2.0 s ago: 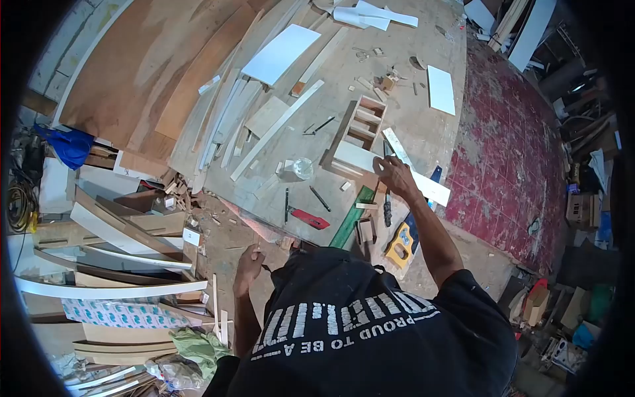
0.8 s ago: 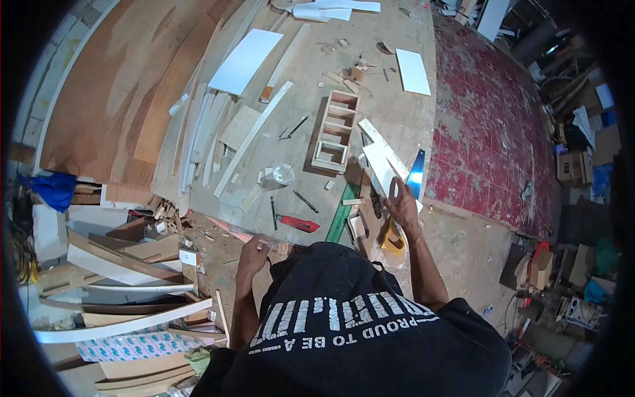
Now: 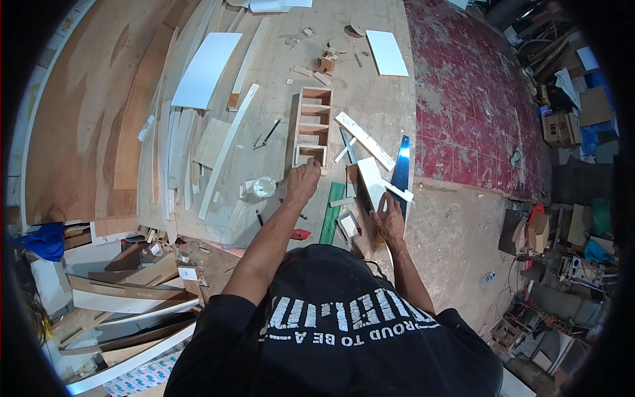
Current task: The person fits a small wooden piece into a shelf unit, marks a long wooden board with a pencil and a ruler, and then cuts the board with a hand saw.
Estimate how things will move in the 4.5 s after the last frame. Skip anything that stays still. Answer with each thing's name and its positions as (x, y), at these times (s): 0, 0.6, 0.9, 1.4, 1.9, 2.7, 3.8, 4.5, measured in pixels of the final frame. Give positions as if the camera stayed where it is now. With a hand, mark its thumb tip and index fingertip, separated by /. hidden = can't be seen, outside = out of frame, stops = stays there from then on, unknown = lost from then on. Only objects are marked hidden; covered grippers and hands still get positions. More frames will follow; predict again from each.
left hand: (310, 174)/(313, 168) (312, 172)/(312, 169) (313, 189)/(313, 179) (293, 230)/(288, 217) (293, 169)/(288, 171) (294, 157)/(293, 155) stops
right hand: (372, 214)/(387, 192) (372, 208)/(385, 187) (370, 206)/(379, 185) (367, 203)/(376, 182) (328, 163)/(337, 162) (319, 156)/(327, 160) stops

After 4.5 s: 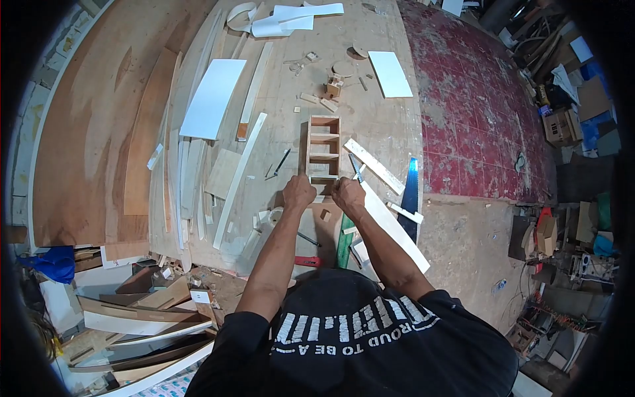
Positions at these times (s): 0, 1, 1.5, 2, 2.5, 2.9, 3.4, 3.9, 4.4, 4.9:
small square wooden panel: hidden hidden hidden hidden (247, 191) (235, 210) (314, 188) (330, 183) stops
small wooden drawer box: (322, 187) (322, 186) (322, 186) (321, 186) (323, 187) (320, 189) (329, 237) (343, 239) (337, 242) (337, 243)
left hand: (308, 189)/(304, 185) (308, 186)/(306, 183) (308, 187)/(305, 182) (305, 185)/(302, 182) (250, 199)/(245, 204) (239, 216)/(235, 220) (315, 193)/(307, 195) (336, 189)/(329, 187) (336, 188)/(330, 187) (342, 188)/(335, 188)
right hand: (333, 187)/(339, 189) (332, 190)/(340, 189) (332, 190)/(339, 190) (332, 189)/(340, 189) (334, 191)/(342, 191) (330, 192)/(337, 190) (332, 235)/(339, 235) (344, 240)/(349, 241) (338, 243)/(344, 243) (340, 245)/(345, 246)

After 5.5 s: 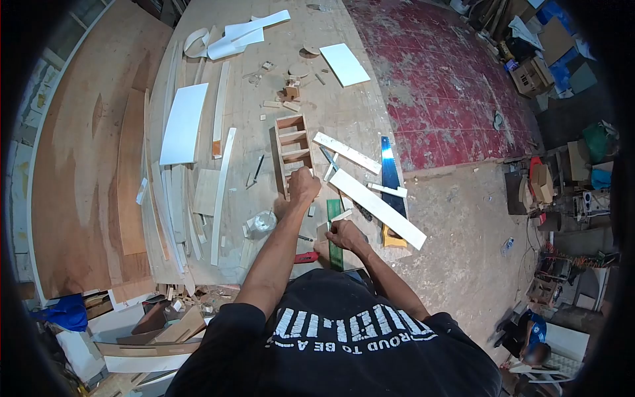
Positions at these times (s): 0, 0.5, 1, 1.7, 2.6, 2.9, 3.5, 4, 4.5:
long pale wooden board: (379, 207) (379, 207) (379, 207) (379, 207) (379, 207) (379, 207) (378, 207) (379, 203) (372, 183)
small square wooden panel: (297, 170) (265, 185) (238, 200) hidden (236, 203) stops
left hand: (314, 177)/(309, 176) (307, 173)/(304, 172) (231, 202)/(226, 199) (244, 192)/(246, 192) (284, 177)/(284, 180) (284, 176)/(284, 179) (236, 173)/(234, 170) (229, 245)/(229, 242) (282, 277)/(280, 278)
right hand: (327, 234)/(333, 233) (325, 234)/(332, 233) (334, 234)/(341, 232) (330, 200)/(333, 199) (315, 168)/(316, 177) (315, 169)/(318, 178) (348, 176)/(352, 170) (375, 217)/(378, 194) (374, 200)/(369, 176)

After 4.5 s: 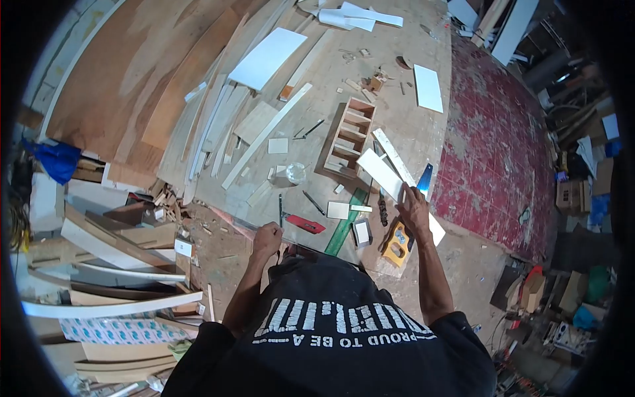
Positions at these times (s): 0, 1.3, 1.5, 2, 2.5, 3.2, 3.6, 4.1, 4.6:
long pale wooden board: (402, 196) (382, 175) stops
left hand: (282, 230)/(279, 231) (301, 227)/(298, 223) (321, 217)/(318, 207) (340, 190)/(338, 164) (336, 187)/(336, 162) (338, 189)/(336, 162) (336, 190)/(336, 163) (337, 188)/(332, 161) (337, 182)/(330, 159)
right hand: (398, 208)/(407, 184) (383, 185)/(381, 162) (383, 185)/(380, 162) (385, 182)/(381, 163) (384, 184)/(381, 162) (385, 185)/(382, 162) (386, 184)/(382, 163) stops

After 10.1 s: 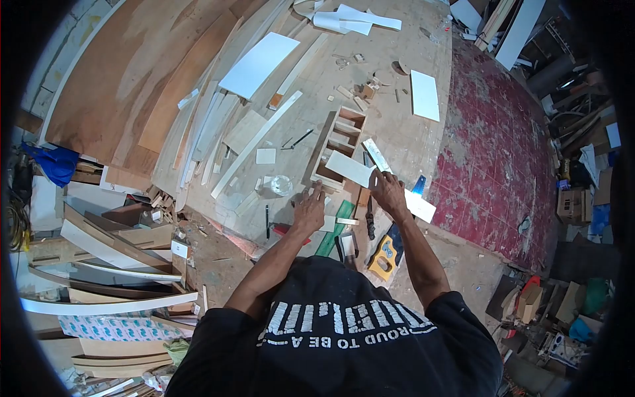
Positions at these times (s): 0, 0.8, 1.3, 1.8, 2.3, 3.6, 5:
long pale wooden board: (381, 186) (375, 187) (374, 187) (374, 186) (383, 194) (404, 234) (401, 238)
small square wooden panel: (266, 156) (266, 156) (266, 156) (266, 156) (266, 156) (336, 169) (336, 171)
left hand: (318, 213)/(320, 189) (319, 208)/(320, 197) (318, 207)/(319, 196) (316, 207)/(318, 197) (270, 171)/(272, 172) (324, 175)/(331, 165) (324, 173)/(329, 168)
right hand: (374, 193)/(377, 172) (369, 196)/(369, 176) (368, 197)/(368, 176) (367, 196)/(367, 174) (377, 203)/(381, 182) (395, 242)/(411, 224) (391, 245)/(407, 227)

